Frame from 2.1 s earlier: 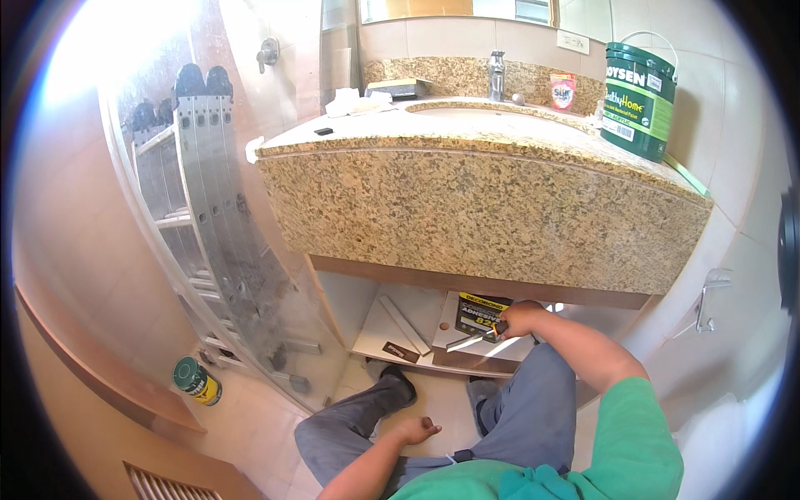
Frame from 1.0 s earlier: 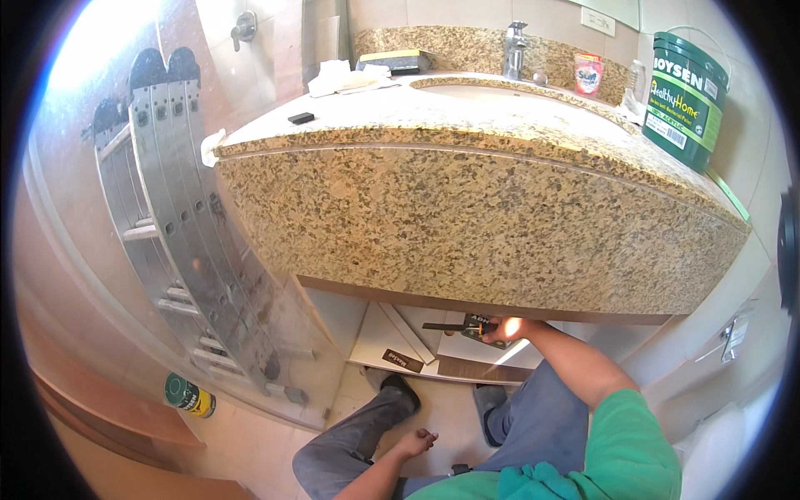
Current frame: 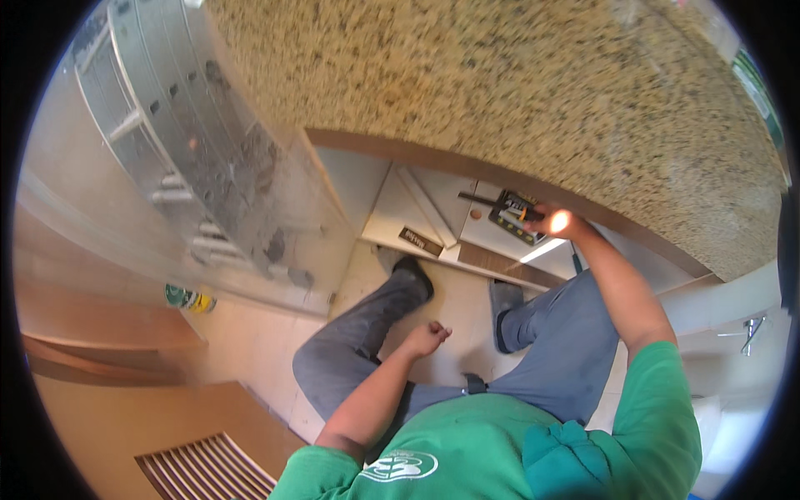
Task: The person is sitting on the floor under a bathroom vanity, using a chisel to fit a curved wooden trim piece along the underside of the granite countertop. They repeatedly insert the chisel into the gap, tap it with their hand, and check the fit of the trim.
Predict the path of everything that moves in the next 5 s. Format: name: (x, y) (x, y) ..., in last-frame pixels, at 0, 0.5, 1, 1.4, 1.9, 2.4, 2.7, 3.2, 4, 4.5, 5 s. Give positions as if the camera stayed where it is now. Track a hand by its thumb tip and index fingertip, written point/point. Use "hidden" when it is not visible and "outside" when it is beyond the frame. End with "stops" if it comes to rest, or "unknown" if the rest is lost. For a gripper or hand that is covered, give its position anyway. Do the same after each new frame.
chisel-like tool with black and orange handle: (518, 211) (548, 217) (568, 233) (566, 231) (575, 239) (573, 238) (571, 236) (572, 237) (576, 241) stops
left hand: (450, 330)/(441, 339) (462, 326)/(454, 330) (469, 322)/(462, 326) (465, 321)/(459, 327) (471, 325)/(466, 328) stops
right hand: (523, 229)/(530, 216) (548, 229)/(560, 229) (567, 247)/(579, 245) (565, 245)/(579, 244) (574, 254)/(585, 252) (572, 252)/(584, 251) (570, 250)/(581, 249) (572, 251)/(584, 250) (575, 256)/(588, 254) stops

